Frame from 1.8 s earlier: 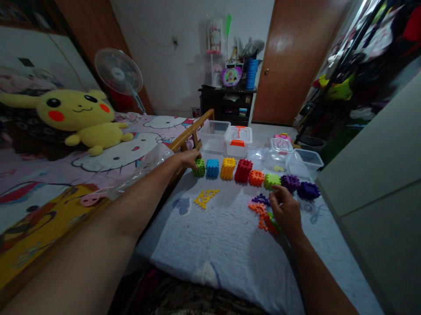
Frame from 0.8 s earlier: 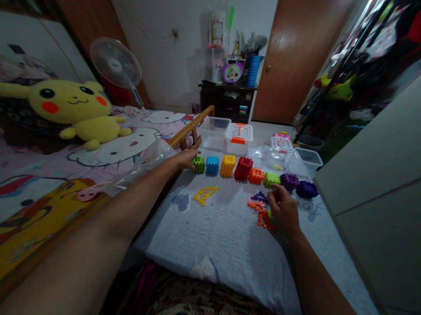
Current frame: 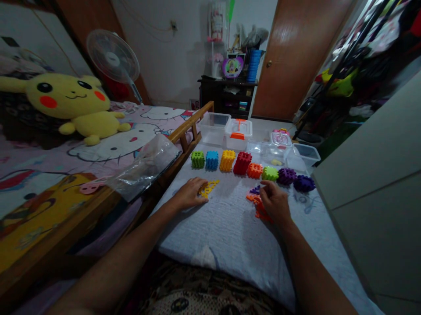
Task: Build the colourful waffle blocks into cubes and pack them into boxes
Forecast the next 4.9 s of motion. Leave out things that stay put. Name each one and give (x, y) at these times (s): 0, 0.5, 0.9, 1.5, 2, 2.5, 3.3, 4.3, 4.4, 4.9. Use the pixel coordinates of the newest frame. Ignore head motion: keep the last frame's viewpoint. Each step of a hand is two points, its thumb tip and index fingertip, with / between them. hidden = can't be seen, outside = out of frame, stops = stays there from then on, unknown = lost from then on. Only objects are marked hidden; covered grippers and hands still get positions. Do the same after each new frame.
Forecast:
yellow triangular waffle piece: (212, 186) (218, 185) (219, 186) (232, 196) stops
yellow triangular waffle piece: (205, 193) (213, 208) (213, 208) (213, 208) (216, 208) (218, 197) (217, 200) (230, 194) stops
left hand: (207, 200)/(209, 185) (216, 190)/(217, 184) (220, 190)/(219, 186) (227, 192)/(230, 190) (212, 210)/(215, 208) (217, 195)/(221, 191) (213, 202)/(223, 197) (228, 200)/(233, 195) (228, 201)/(232, 196) (223, 194)/(235, 188)
right hand: (261, 190)/(259, 184) (259, 190)/(257, 185) (259, 190)/(256, 186) (259, 192)/(255, 187) (258, 192)/(254, 188) (258, 192)/(254, 188) (257, 193)/(253, 190) (244, 200)/(243, 198) (236, 205)/(239, 201) (236, 206)/(238, 204)

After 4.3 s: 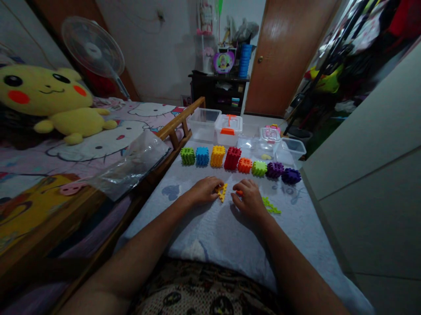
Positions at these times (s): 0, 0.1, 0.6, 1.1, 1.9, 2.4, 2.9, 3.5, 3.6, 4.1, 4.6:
yellow triangular waffle piece: (222, 193) (223, 194) (222, 193) (225, 194) (216, 175) (220, 148) stops
yellow triangular waffle piece: (220, 189) (223, 190) (222, 190) (225, 192) (216, 172) (220, 146) stops
orange triangular waffle piece: (239, 192) (239, 192) (239, 192) (239, 192) (239, 192) (239, 192) (239, 192) (239, 192) (239, 192) (238, 186) (232, 187)
left hand: (218, 195)/(223, 190) (218, 196)/(222, 190) (214, 190)/(225, 183) (223, 187)/(225, 189) (207, 177)/(209, 175) (214, 151)/(214, 149) (211, 152)/(210, 148) (233, 195)/(235, 189) (234, 195)/(237, 189) (231, 192)/(231, 190) (227, 189)/(227, 188)
right hand: (233, 194)/(233, 192) (226, 200)/(229, 196) (226, 200)/(228, 198) (231, 199)/(231, 196) (240, 191)/(236, 187) (241, 190)/(237, 189) (244, 190)/(239, 187) (254, 191)/(255, 192) (249, 196)/(249, 191) (247, 194)/(246, 188) (246, 206)/(247, 201)

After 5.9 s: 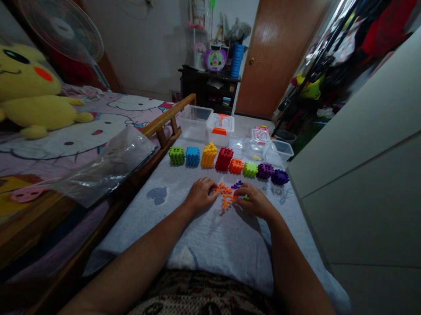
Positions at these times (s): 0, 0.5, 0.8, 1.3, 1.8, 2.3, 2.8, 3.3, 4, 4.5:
orange triangular waffle piece: (222, 189) (223, 190) (223, 191) (223, 190) (239, 178) (239, 160) stops
orange triangular waffle piece: (228, 200) (223, 188) (224, 188) (223, 188) (240, 175) (239, 158) stops
lime triangular waffle piece: (248, 203) (248, 203) (248, 203) (248, 203) (248, 203) (248, 203) (248, 203) (248, 203) (238, 202) (238, 203)
right hand: (237, 200)/(234, 199) (231, 192)/(231, 192) (232, 193)/(231, 191) (231, 192)/(230, 193) (245, 183)/(245, 183) (243, 164)/(244, 167) (242, 164)/(244, 167) (255, 194)/(252, 192) (246, 195)/(245, 194) (258, 209)/(260, 205)

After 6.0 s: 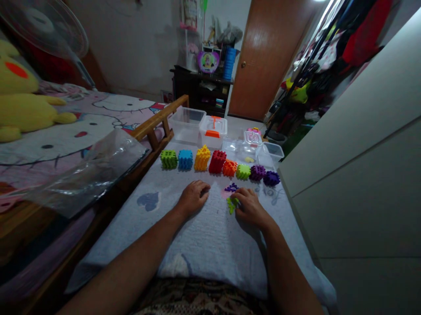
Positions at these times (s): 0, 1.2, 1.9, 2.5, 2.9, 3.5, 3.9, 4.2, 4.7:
lime triangular waffle piece: (231, 207) (232, 210) (248, 198) (251, 195) stops
lime triangular waffle piece: (235, 201) (252, 197) stops
right hand: (239, 208)/(230, 200) (227, 217)/(233, 205) (255, 199)/(250, 195) (253, 195)/(256, 193) (261, 203)/(259, 200) (258, 205)/(258, 200) stops

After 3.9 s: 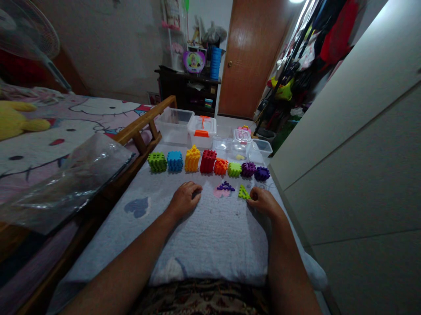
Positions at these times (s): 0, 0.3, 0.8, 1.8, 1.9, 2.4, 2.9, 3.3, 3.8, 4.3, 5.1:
lime triangular waffle piece: (243, 192) (243, 191) (244, 192) (245, 184) (245, 176) (236, 164) stops
lime triangular waffle piece: (244, 194) (244, 193) (244, 195) (246, 187) (246, 179) (236, 166) stops
purple triangular waffle piece: (226, 187) (226, 187) (226, 187) (226, 187) (226, 187) (226, 187) (226, 187) (226, 187) (238, 171) (258, 164) (262, 170)
right hand: (251, 201)/(251, 200) (249, 199)/(249, 197) (250, 201)/(250, 199) (249, 192)/(250, 189) (248, 185)/(250, 182) (238, 171)/(241, 168) (233, 182)/(234, 180) (234, 192)/(232, 191) (243, 179)/(244, 179) (259, 172)/(260, 172) (266, 174)/(267, 175)

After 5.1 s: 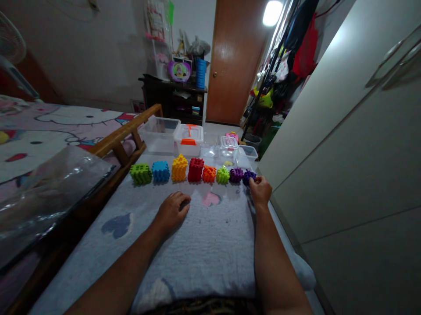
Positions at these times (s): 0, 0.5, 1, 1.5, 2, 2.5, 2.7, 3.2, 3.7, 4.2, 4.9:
small clear plastic box: (245, 157) (245, 157) (245, 157) (245, 157) (245, 157) (246, 156) (246, 156) (246, 163) (227, 200) (224, 204) (223, 204)
left hand: (187, 206)/(191, 203) (188, 206)/(190, 204) (187, 205)/(190, 202) (188, 205)/(191, 198) (187, 205)/(190, 199) (187, 205)/(191, 198) (187, 205)/(190, 198) (189, 205)/(191, 199) (206, 219)/(203, 195) (221, 219)/(209, 182) (218, 218)/(211, 186)
right hand: (253, 178)/(254, 180) (215, 194)/(215, 197) (215, 197)/(213, 199) (216, 197)/(213, 198) (251, 164)/(248, 162) (254, 161)/(252, 156) (255, 159)/(253, 157) (259, 175)/(256, 175) (240, 207)/(237, 206) (240, 213)/(237, 209) (248, 186)/(255, 169)

